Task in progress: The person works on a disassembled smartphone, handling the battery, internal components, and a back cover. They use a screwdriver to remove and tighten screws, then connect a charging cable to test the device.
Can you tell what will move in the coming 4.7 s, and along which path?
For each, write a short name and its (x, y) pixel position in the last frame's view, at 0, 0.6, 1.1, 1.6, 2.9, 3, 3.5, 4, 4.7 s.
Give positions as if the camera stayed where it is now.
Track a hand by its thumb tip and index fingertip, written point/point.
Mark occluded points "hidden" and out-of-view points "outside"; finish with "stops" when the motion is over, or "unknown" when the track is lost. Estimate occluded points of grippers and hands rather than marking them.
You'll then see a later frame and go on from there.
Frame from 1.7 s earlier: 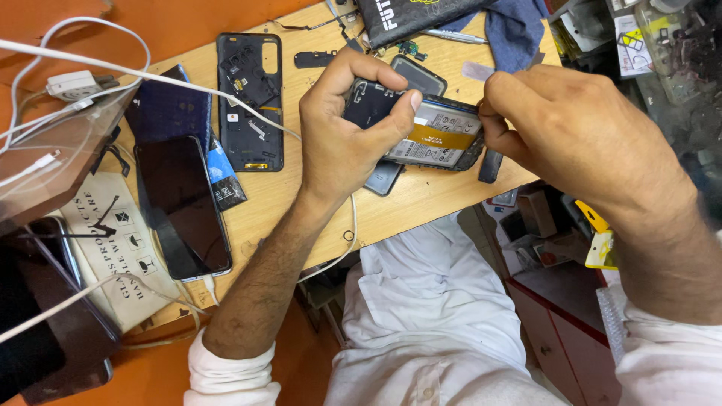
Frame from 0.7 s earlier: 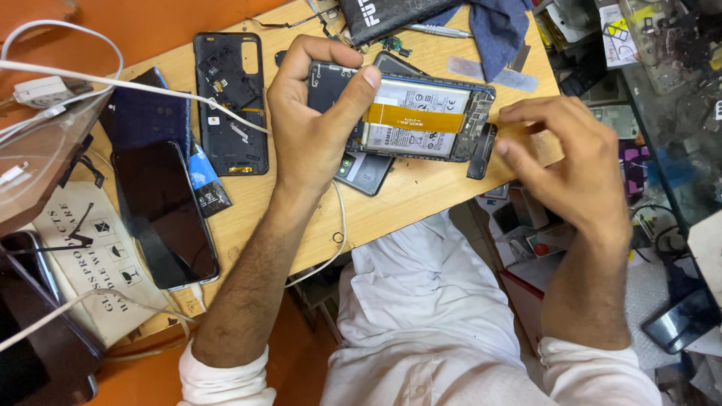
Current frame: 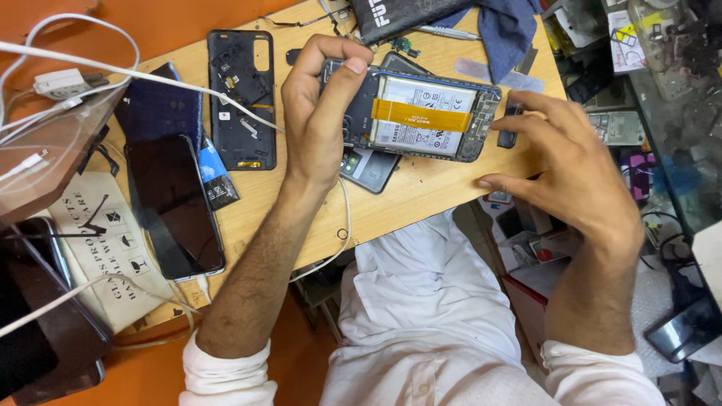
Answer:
opened smartphone with exposed battery: (408, 113) (406, 113) (405, 114) (406, 117) (382, 97) (382, 95) (395, 174) (392, 172) (401, 164)
small black plastic speaker cover: (509, 127) (515, 119) (478, 126) (487, 133) (522, 109) (527, 109) (465, 129) (464, 120) (441, 107)
left hand: (358, 64)/(365, 62) (354, 65)/(361, 62) (356, 64)/(360, 61) (354, 64)/(360, 63) (296, 62)/(299, 72) (292, 60)/(298, 69) (369, 101)/(376, 99) (377, 98)/(369, 108) (396, 94)/(400, 111)
right hand: (490, 182)/(502, 130) (501, 153)/(519, 105) (456, 165)/(475, 119) (466, 171)/(485, 126) (473, 122)/(482, 91) (475, 116)/(493, 64) (433, 135)/(423, 86) (433, 123)/(429, 95) (439, 123)/(444, 99)

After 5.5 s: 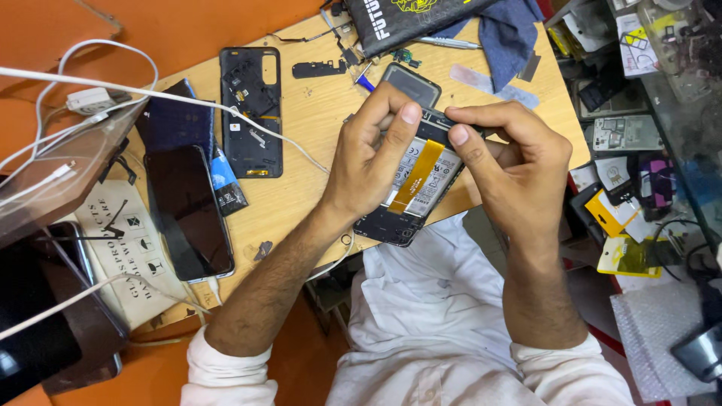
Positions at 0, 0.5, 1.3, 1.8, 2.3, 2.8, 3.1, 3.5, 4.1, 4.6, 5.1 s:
opened smartphone with exposed battery: (415, 178) (411, 178) (410, 180) (410, 177) (414, 177) (414, 176) (414, 177) (412, 178) (412, 180) (416, 182) (419, 195)
small black plastic speaker cover: (444, 126) (441, 123) (446, 123) (431, 110) (476, 118) (433, 126) (432, 119) (437, 119) (440, 124) (449, 132) (459, 156)
left hand: (411, 113)/(413, 127) (391, 107)/(410, 124) (400, 113)/(410, 122) (398, 114)/(404, 123) (412, 116)/(412, 122) (385, 118)/(411, 119) (393, 115)/(412, 120) (409, 106)/(411, 123) (413, 110)/(414, 126) (421, 119)/(418, 130) (442, 142)/(426, 152)
right hand: (455, 129)/(457, 110) (445, 134)/(459, 112) (441, 115)/(430, 98) (420, 120)/(424, 111) (460, 121)/(469, 103) (439, 149)/(446, 116) (446, 137)/(448, 110) (442, 144)/(443, 121) (453, 146)/(451, 124) (455, 148)/(459, 116) (470, 166)/(455, 156)

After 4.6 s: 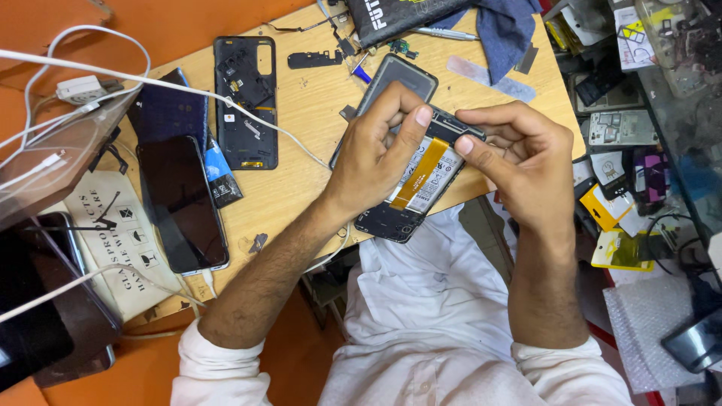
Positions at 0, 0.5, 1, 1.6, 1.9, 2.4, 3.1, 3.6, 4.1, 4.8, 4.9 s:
opened smartphone with exposed battery: (417, 177) (419, 190) (430, 221) (489, 152) (472, 153) (465, 157) (448, 145) stops
small black plastic speaker cover: (451, 126) (459, 151) (478, 180) (546, 129) (522, 126) (514, 130) (502, 120) stops
small orange flex cable: hidden hidden hidden (371, 140) (376, 138) (384, 125) (396, 108) (395, 104) (403, 93) (389, 90) (389, 90)
left hand: (424, 112)/(421, 124) (446, 136)/(428, 146) (450, 148)/(436, 159) (364, 109)/(364, 102) (368, 145)/(362, 125) (368, 115)/(360, 110) (389, 132)/(379, 122) (374, 140)/(384, 123) (381, 137)/(389, 124) (374, 76)/(364, 77) (377, 74)/(362, 79)
right hand: (458, 143)/(463, 109) (472, 162)/(457, 151) (493, 199)/(491, 173) (546, 153)/(560, 135) (502, 188)/(522, 137) (504, 183)/(511, 151) (512, 189)/(506, 145) (520, 188)/(533, 145) (506, 206)/(550, 170) outside (718, 287)/outside

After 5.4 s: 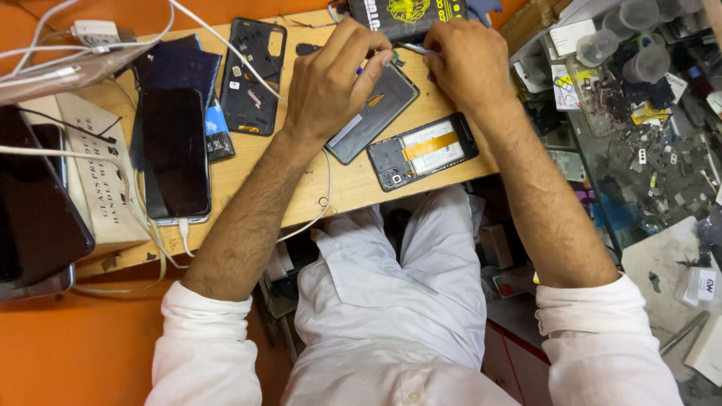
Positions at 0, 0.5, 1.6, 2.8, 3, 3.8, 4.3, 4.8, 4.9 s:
silver precision screwdriver: (415, 48) (454, 44) hidden (421, 115) (430, 111) (424, 109) (421, 111) (429, 112) (432, 106)
left hand: (389, 57)/(379, 50) (425, 88)/(412, 79) (415, 82)/(409, 69) (364, 60)/(363, 50) (369, 70)/(365, 62) (363, 94)/(365, 81) (364, 100)/(367, 88) (378, 53)/(373, 56) (391, 67)/(380, 68)
right hand: (417, 51)/(425, 39) (460, 29)/(454, 21) (441, 58)/(513, 26) (408, 120)/(428, 87) (413, 118)/(437, 85) (409, 111)/(407, 67) (408, 116)/(402, 78) (408, 121)/(422, 61) (418, 105)/(461, 27)

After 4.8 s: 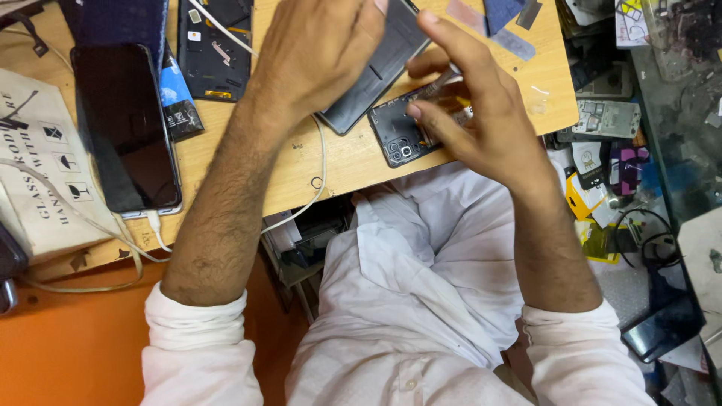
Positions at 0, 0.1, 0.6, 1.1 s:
silver precision screwdriver: (442, 81) (445, 74) (515, 9) (499, 22)
left hand: (380, 5)/(373, 8) (397, 25)/(382, 25) (440, 58)/(417, 36) (445, 57)/(430, 35)
right hand: (416, 99)/(439, 22) (429, 79)/outside (501, 32)/outside (512, 31)/(500, 15)

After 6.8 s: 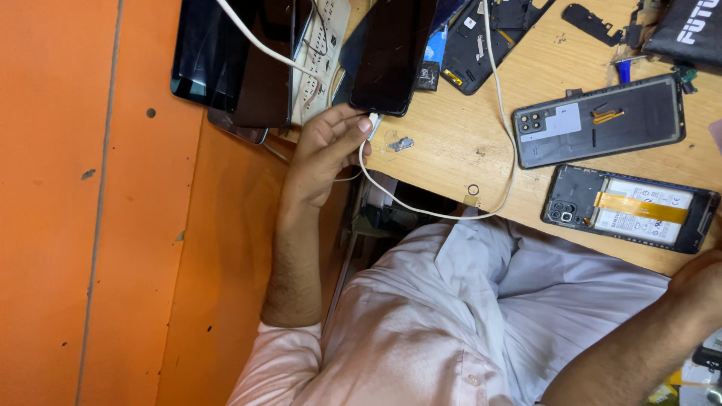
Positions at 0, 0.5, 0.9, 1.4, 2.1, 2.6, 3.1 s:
white charging cable: (474, 218) (474, 220) (474, 221) (473, 219) (475, 212) (470, 203) (484, 187)
black-screen smartphone: (393, 51) (392, 52) (386, 49) (386, 49) (384, 53) (376, 58) (379, 57)
left hand: (369, 123)/(374, 114) (364, 118)/(374, 118) (359, 115)/(369, 117) (359, 117)/(367, 115) (367, 123)/(359, 111) (353, 134)/(333, 109) (471, 184)/(470, 169)

